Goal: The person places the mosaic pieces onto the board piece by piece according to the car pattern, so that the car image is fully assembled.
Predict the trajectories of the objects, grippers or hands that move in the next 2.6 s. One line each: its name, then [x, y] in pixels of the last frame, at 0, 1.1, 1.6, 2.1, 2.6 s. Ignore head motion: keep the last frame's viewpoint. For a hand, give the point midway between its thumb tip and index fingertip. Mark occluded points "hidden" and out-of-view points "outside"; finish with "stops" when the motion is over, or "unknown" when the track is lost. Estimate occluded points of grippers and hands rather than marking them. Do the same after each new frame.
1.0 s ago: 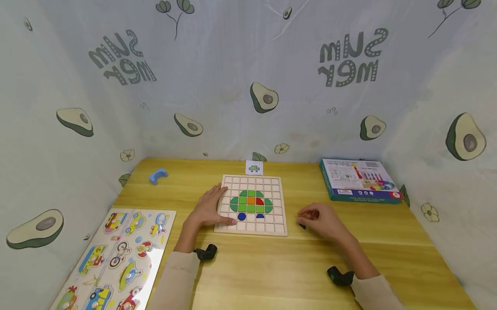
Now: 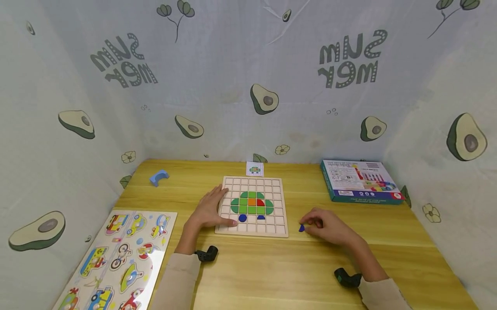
blue semicircle mosaic piece: [302, 228] [292, 220] [274, 217] [263, 220] [262, 219]
right hand: [313, 228] [302, 224] [282, 222] [271, 225] [268, 224]

